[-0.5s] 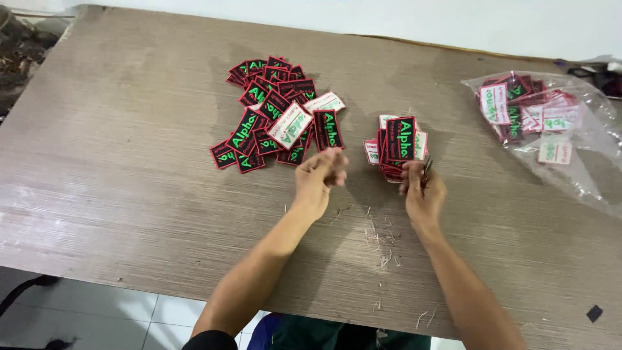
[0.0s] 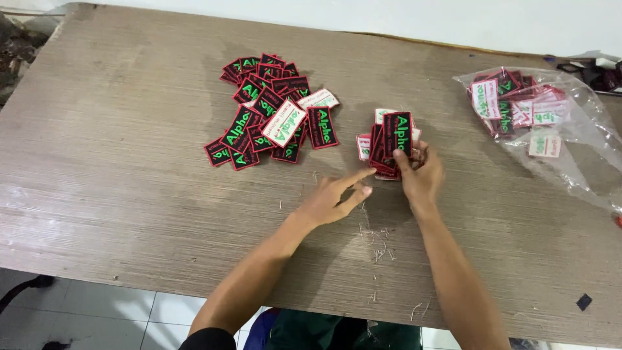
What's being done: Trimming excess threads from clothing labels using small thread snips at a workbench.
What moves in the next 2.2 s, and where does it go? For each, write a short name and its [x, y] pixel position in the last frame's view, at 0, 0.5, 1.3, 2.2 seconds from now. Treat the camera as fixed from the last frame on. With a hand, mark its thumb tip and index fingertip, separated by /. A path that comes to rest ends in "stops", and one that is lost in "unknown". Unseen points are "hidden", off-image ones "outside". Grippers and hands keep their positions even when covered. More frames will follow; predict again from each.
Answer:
black and red Alpha label: [398, 134] [409, 136] [370, 161] [356, 193]
small metal thread snips: [418, 156] [440, 157] [410, 172] [415, 168]
left hand: [368, 192]/[378, 172] [378, 202]/[380, 199] [324, 139]/[319, 131] [366, 187]/[361, 191]
right hand: [395, 149]/[411, 148] [425, 143]/[423, 149] [390, 163]/[385, 165] [398, 159]/[390, 166]

